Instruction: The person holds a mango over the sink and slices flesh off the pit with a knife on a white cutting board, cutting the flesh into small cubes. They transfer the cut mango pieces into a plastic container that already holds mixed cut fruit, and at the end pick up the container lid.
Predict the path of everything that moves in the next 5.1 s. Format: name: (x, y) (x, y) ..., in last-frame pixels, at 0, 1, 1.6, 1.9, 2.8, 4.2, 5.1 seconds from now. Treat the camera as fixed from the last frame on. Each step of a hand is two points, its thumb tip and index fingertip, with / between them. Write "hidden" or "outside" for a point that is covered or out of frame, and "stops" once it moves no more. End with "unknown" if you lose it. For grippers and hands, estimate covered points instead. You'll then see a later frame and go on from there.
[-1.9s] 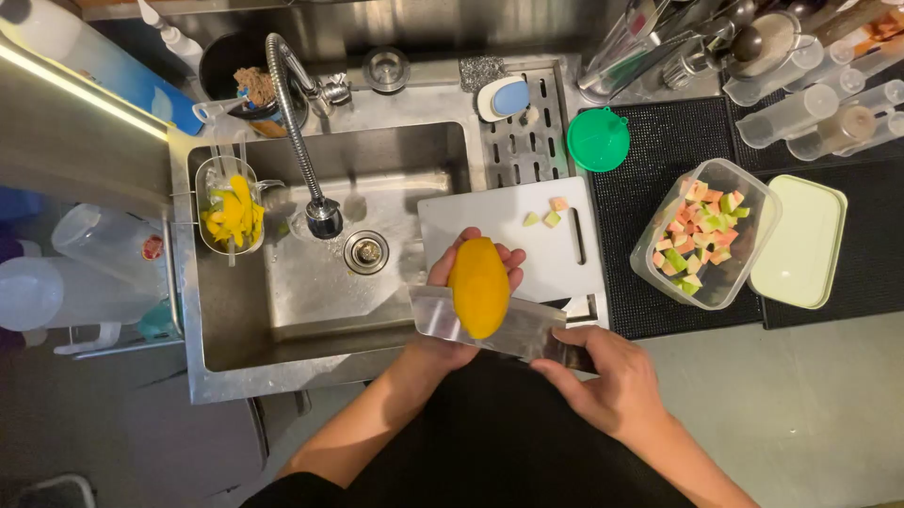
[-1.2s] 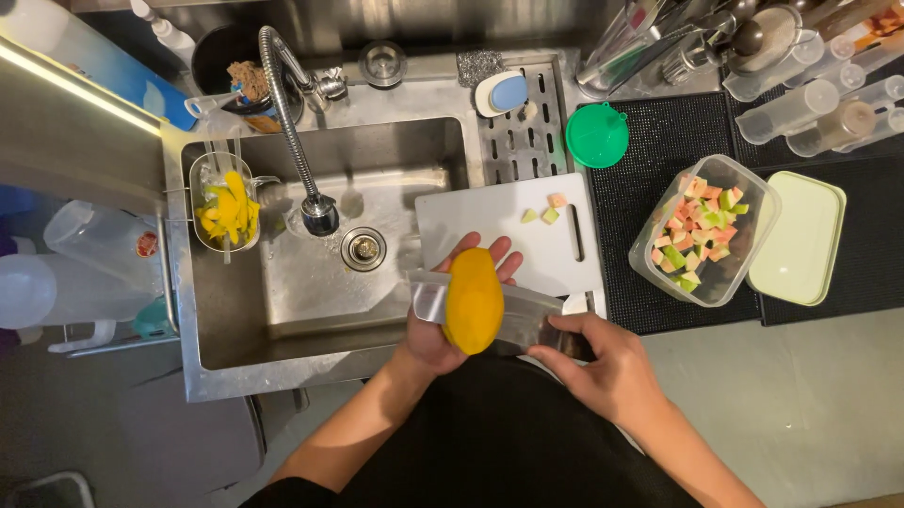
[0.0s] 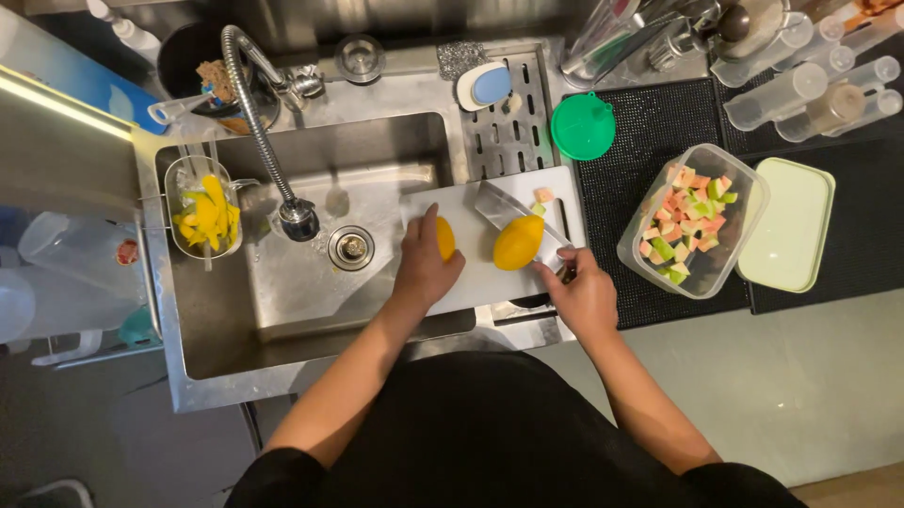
cleaver with wooden handle: (534, 233) (554, 264) (537, 275) (526, 273) (542, 317) (533, 294) (542, 295)
peeled mango with pit: (439, 237) (459, 222) stops
yellow mango cheek: (518, 241) (490, 280) (505, 264) (506, 266) (515, 267) (495, 272) (503, 276)
left hand: (457, 255)/(433, 204) (489, 269)/(493, 275) (497, 286)/(506, 259) (507, 290)/(513, 256) (510, 290)/(517, 257) (493, 295)/(491, 256) (504, 290)/(481, 248)
right hand: (535, 269)/(563, 258) (560, 294)/(587, 278) (556, 318)/(561, 316) (548, 318)/(551, 308) (560, 364)/(569, 367) (562, 335)/(565, 335) (559, 340)/(567, 344)

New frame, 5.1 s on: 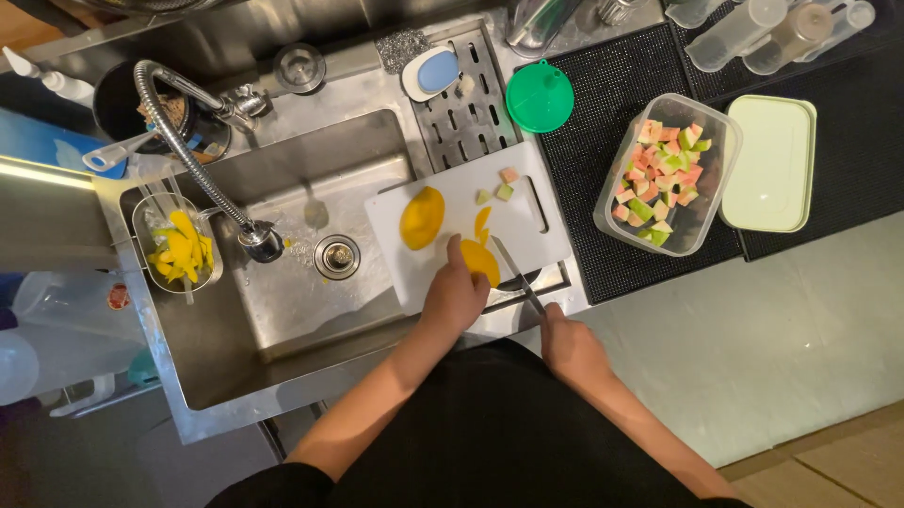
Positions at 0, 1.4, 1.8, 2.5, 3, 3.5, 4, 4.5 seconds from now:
left hand: (480, 277)/(453, 238) (482, 286)/(482, 253) (479, 276)/(491, 242) (478, 279)/(465, 249) (475, 277)/(466, 249) (454, 266)/(463, 235) (466, 279)/(459, 252) (433, 235)/(411, 195)
right hand: (541, 319)/(551, 322) (565, 327)/(571, 326) (560, 315)/(571, 317) (541, 318)/(550, 319) (536, 314)/(538, 313) (542, 312)/(551, 310) (531, 312)/(539, 311) (533, 312)/(544, 313)

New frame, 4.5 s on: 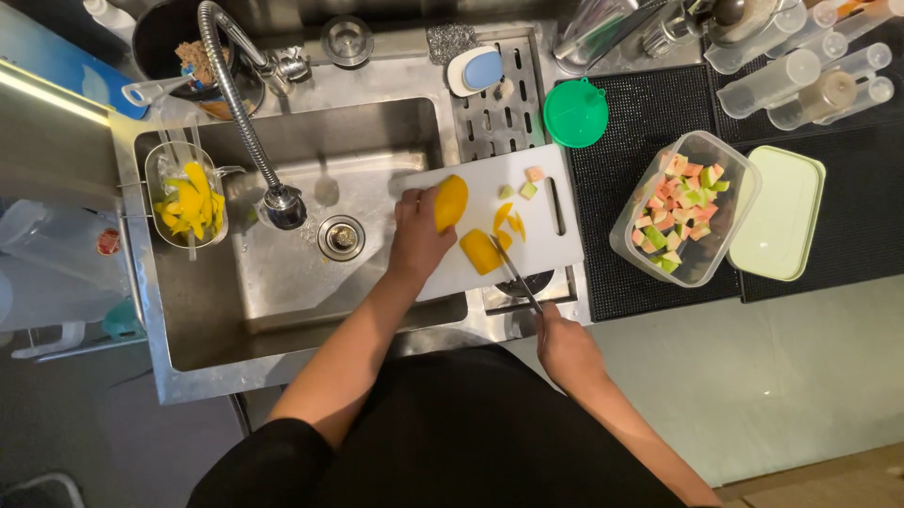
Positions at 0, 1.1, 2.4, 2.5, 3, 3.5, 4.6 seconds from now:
cleaver with wooden handle: (518, 279) (506, 279) (527, 307) (526, 304) (512, 274) (500, 273) (511, 298)
left hand: (450, 230)/(436, 187) (476, 276)/(474, 249) (470, 268)/(488, 247) (471, 282)/(479, 251) (483, 262)/(462, 239) (472, 267)/(465, 237) (471, 267)/(461, 243)
right hand: (539, 320)/(549, 322) (524, 316)/(531, 317) (546, 349)/(554, 348) (542, 344)/(549, 346) (525, 312)/(534, 312) (515, 312)/(524, 317) (532, 342)/(540, 344)

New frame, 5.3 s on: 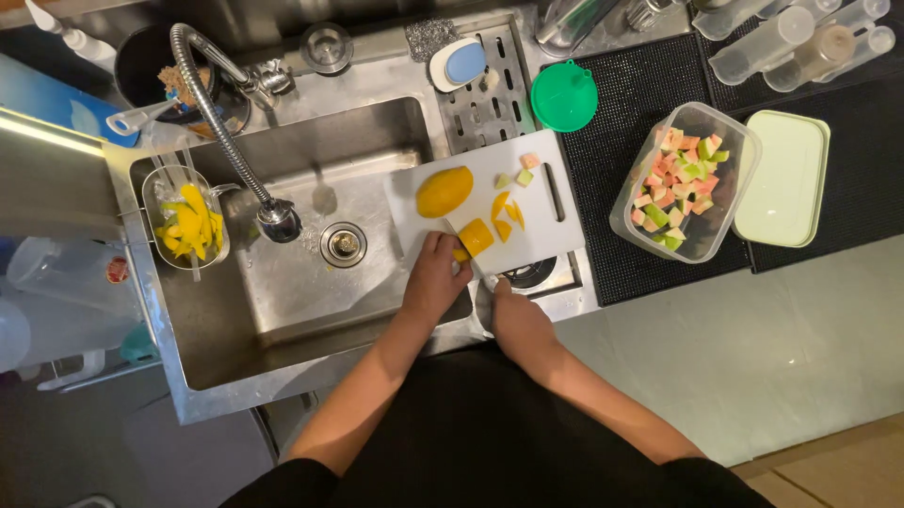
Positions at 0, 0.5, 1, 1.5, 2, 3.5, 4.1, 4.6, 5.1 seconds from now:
cleaver with wooden handle: (477, 268) (531, 303) (493, 286) (524, 285) (699, 280) hidden (769, 324) (606, 260) (348, 367)
peeled mango with pit: (444, 192) (444, 192) (444, 192) (444, 192) (444, 192) (444, 192) (456, 196) (409, 263) (352, 256)
yellow mango cheek: (473, 238) (472, 244) (468, 241) (511, 235) (687, 215) (655, 232) stops
left hand: (464, 264)/(458, 246) (450, 266)/(480, 226) (456, 257)/(479, 215) (515, 264)/(524, 210) (682, 230)/(720, 196) (475, 210)/(449, 168) (469, 221)/(450, 184) (369, 243)/(404, 212) (290, 228)/(318, 209)
right hand: (505, 306)/(507, 301) (544, 329)/(542, 341) (494, 303)/(491, 312) (527, 302)/(521, 310) (696, 293)/(691, 313) (864, 325)/(866, 310) (709, 361)/(723, 358) (585, 314)/(574, 322) (414, 402)/(397, 352)

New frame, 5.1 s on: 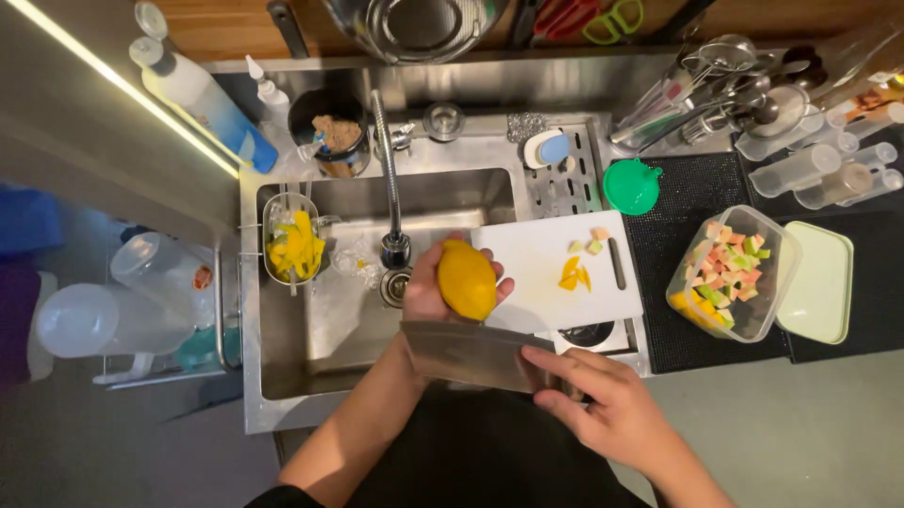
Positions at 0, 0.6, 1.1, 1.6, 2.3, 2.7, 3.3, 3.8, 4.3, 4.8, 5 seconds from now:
cleaver with wooden handle: (487, 358) (470, 367) (479, 366) (465, 354) (474, 333) (492, 328) (493, 300) (552, 289) (620, 321) (595, 323) (598, 327)
peeled mango with pit: (466, 279) (486, 295) (493, 306) (486, 308) (477, 316) (466, 328) (487, 313) (481, 312) (502, 270) (537, 244) (554, 246)
yellow mango cheek: hidden hidden hidden hidden hidden (479, 324) (497, 310) (487, 310) (504, 279) stops
left hand: (437, 245)/(458, 234) (469, 256)/(491, 253) (471, 262)/(494, 256) (465, 265)/(489, 258) (461, 264)/(487, 261) (460, 280)/(493, 258) (468, 326)/(501, 275) (494, 321)/(503, 298) (503, 266)/(501, 264) (545, 251)/(523, 224) (546, 254)/(532, 231)
right hand: (544, 395)/(534, 348) (518, 404)/(513, 356) (524, 405)/(529, 359) (517, 397)/(528, 352) (520, 378)/(528, 332) (524, 371)/(533, 324) (520, 341)/(535, 302) (572, 327)/(596, 298) (631, 360)/(650, 352) (612, 363)/(603, 367) (614, 362)/(603, 369)

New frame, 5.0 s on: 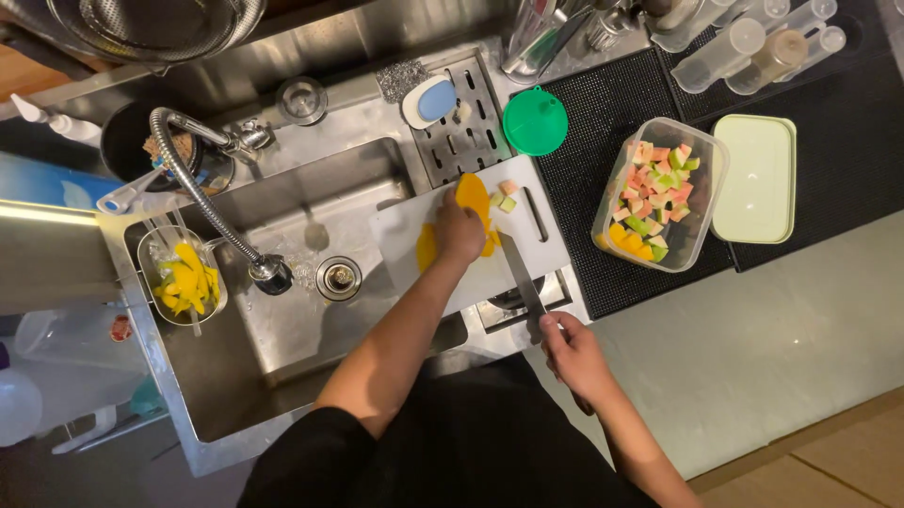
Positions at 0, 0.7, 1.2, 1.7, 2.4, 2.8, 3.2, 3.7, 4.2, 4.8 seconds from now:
cleaver with wooden handle: (524, 285) (485, 286) (457, 267) (449, 260) (467, 297) (481, 290) (476, 297) (454, 277) (475, 300) (456, 278)
yellow mango cheek: (427, 247) (439, 251) (432, 253) (435, 259) (434, 265) (433, 268) (436, 263) (434, 267) (411, 239) (427, 257)
left hand: (470, 209)/(452, 187) (441, 288)/(440, 233) (431, 281)/(423, 252) (431, 287)/(434, 250) (425, 287)/(432, 251) (416, 281)/(440, 253) (439, 284)/(424, 254) (431, 288)/(421, 260) (424, 252)/(399, 220) (410, 277)/(420, 239)
right hand: (543, 321)/(536, 328) (499, 327)/(505, 313) (476, 309)/(478, 288) (468, 305)/(473, 287) (494, 345)/(496, 335) (501, 337)/(508, 337) (493, 339)/(500, 339) (468, 318)/(475, 319) (492, 346)/(501, 344) (471, 317)/(479, 320)

